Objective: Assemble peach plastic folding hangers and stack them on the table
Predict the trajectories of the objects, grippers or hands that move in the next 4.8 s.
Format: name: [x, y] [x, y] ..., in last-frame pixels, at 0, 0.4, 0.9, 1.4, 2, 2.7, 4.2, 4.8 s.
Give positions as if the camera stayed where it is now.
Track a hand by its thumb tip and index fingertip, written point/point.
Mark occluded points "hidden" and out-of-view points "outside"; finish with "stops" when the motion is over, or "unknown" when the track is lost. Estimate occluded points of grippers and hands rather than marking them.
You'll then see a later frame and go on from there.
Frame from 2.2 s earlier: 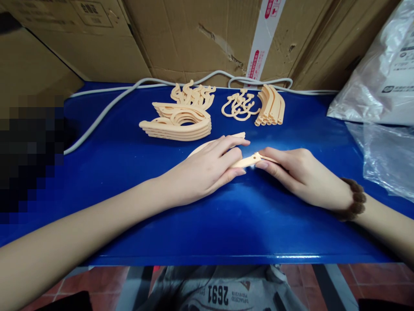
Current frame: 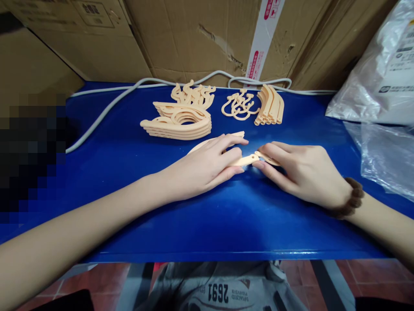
peach folding hanger: [248, 160] [248, 161] [248, 162] [248, 164] [249, 167] [240, 191] [225, 179] [229, 171]
left hand: [243, 170]/[238, 170] [243, 172]/[238, 171] [243, 172]/[239, 171] [242, 173]/[237, 174] [242, 176]/[234, 176] [239, 171]/[237, 170] [234, 155]/[239, 143] [224, 156]/[243, 139]
right hand: [257, 165]/[261, 162] [253, 166]/[261, 174] [256, 167]/[265, 165] [254, 169]/[267, 165] [253, 173]/[270, 172] [254, 204]/[276, 194] [247, 207]/[253, 201] [261, 171]/[259, 177]

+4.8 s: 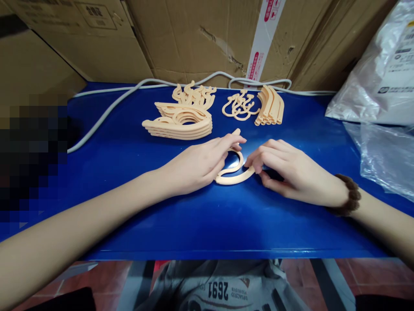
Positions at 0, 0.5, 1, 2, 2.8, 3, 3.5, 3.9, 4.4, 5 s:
peach folding hanger: [230, 171] [233, 170] [242, 168] [240, 150] [190, 101] [182, 108] [179, 111] stops
left hand: [225, 156]/[244, 140] [220, 159]/[246, 144] [222, 162]/[250, 146] [237, 170]/[243, 129] [192, 123]/[191, 82] [177, 121]/[179, 91] [174, 124]/[180, 97] [174, 124]/[180, 95] [174, 125]/[181, 97] [178, 126]/[180, 97]
right hand: [262, 171]/[259, 176] [263, 169]/[264, 176] [262, 159]/[263, 160] [265, 148]/[276, 160] [260, 165]/[254, 152] [257, 169]/[249, 156] stops

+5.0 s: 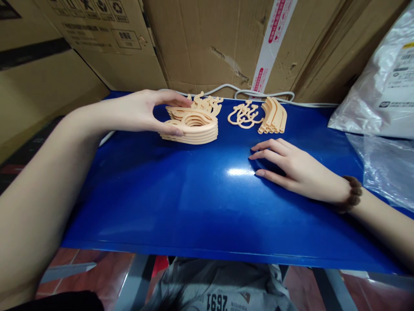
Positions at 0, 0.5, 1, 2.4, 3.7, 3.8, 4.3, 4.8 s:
peach hanger hook: [232, 117] [232, 117] [232, 117] [232, 117] [232, 117] [232, 117] [227, 117] [239, 153]
left hand: [186, 131]/[190, 106] [187, 131]/[189, 106] [187, 132]/[190, 106] [188, 133]/[191, 100] [234, 170]/[240, 154] [234, 170]/[240, 154] [234, 169]/[240, 154] [237, 168]/[249, 157]

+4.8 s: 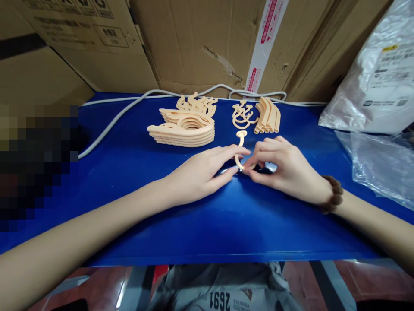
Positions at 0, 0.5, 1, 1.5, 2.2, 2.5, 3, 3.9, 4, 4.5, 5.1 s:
peach hanger hook: [238, 155] [232, 159] [234, 163] [235, 164] [224, 153] [222, 156] [230, 159] [271, 137] [271, 136] [264, 139] [272, 140]
peach curved hanger arm: hidden [280, 117] [277, 117] [281, 138] [230, 181] [229, 181] [229, 181] [229, 181] [227, 182] [230, 165] [217, 164]
bunch of peach hanger hooks: [243, 115] [243, 115] [243, 115] [243, 115] [243, 115] [243, 115] [230, 111] [233, 114] stops
left hand: [237, 170]/[247, 159] [239, 170]/[244, 166] [237, 173]/[245, 170] [235, 172]/[241, 173] [225, 146]/[231, 159] [221, 152]/[226, 165] [227, 159]/[233, 170] [235, 147]/[229, 150] [240, 154]/[228, 153] [231, 166]/[227, 165] [240, 165]/[232, 167]
right hand: [247, 168]/[245, 170] [246, 168]/[247, 170] [279, 131]/[279, 124] [278, 142]/[278, 142] [249, 197]/[233, 192] [247, 128]/[249, 124] [228, 119]/[235, 121] [259, 153]/[258, 161] [258, 152]/[257, 163] [258, 150]/[254, 157] [255, 156]/[257, 154]

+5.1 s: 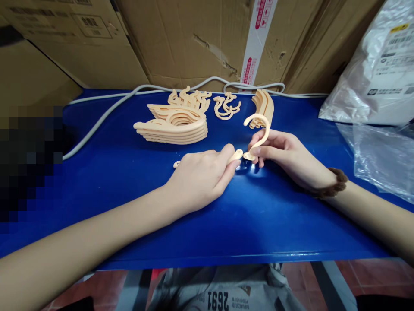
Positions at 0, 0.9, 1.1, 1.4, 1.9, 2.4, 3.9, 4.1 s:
peach hanger hook: [266, 133] [265, 133] [266, 130] [266, 130] [267, 132] [266, 134] [268, 141] [262, 141]
left hand: [234, 162]/[226, 164] [238, 163]/[234, 165] [238, 162]/[235, 165] [243, 163]/[237, 163] [245, 166]/[238, 159] [244, 165]/[237, 158] [235, 166]/[229, 167] [236, 168]/[236, 164]
right hand: [248, 152]/[252, 149] [256, 146]/[261, 137] [256, 146]/[261, 137] [257, 146]/[261, 139] [257, 149]/[263, 141] [255, 149]/[264, 143] [250, 155]/[267, 144] [246, 159]/[257, 146]

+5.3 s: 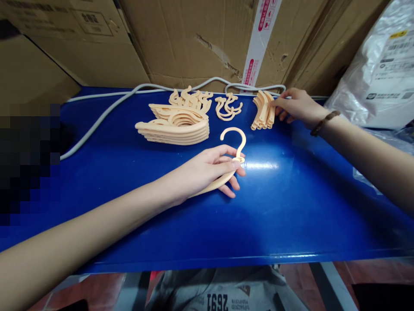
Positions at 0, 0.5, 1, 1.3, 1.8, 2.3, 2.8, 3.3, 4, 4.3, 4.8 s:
peach hanger hook: [241, 142] [239, 140] [236, 135] [235, 131] [234, 132] [239, 138] [238, 138] [239, 141] [240, 140] [241, 139] [243, 138]
peach curved hanger arm: [215, 184] [213, 184] [211, 183] [211, 179] [209, 178] [211, 180] [209, 180] [207, 190] [209, 183] [211, 181] [212, 180]
peach curved hanger arm: [272, 109] [287, 101] [261, 139] [256, 154] [259, 165] [258, 166] [260, 163] [259, 163] [256, 167] [256, 168] [256, 171]
left hand: [241, 163]/[245, 161] [240, 160]/[243, 159] [245, 154]/[239, 158] [241, 153]/[237, 155] [238, 148]/[239, 155] [242, 151]/[244, 154] [238, 151]/[241, 152] [242, 156]/[243, 159] [241, 158]/[240, 161] stops
right hand: [269, 104]/[277, 103] [287, 100]/[283, 95] [260, 145]/[258, 156] [255, 159]/[256, 166] [255, 170]/[258, 177] [251, 170]/[253, 169] [253, 166]/[250, 164] [252, 170]/[249, 165] [252, 172]/[245, 166] [250, 173]/[247, 169] [250, 176]/[255, 176]

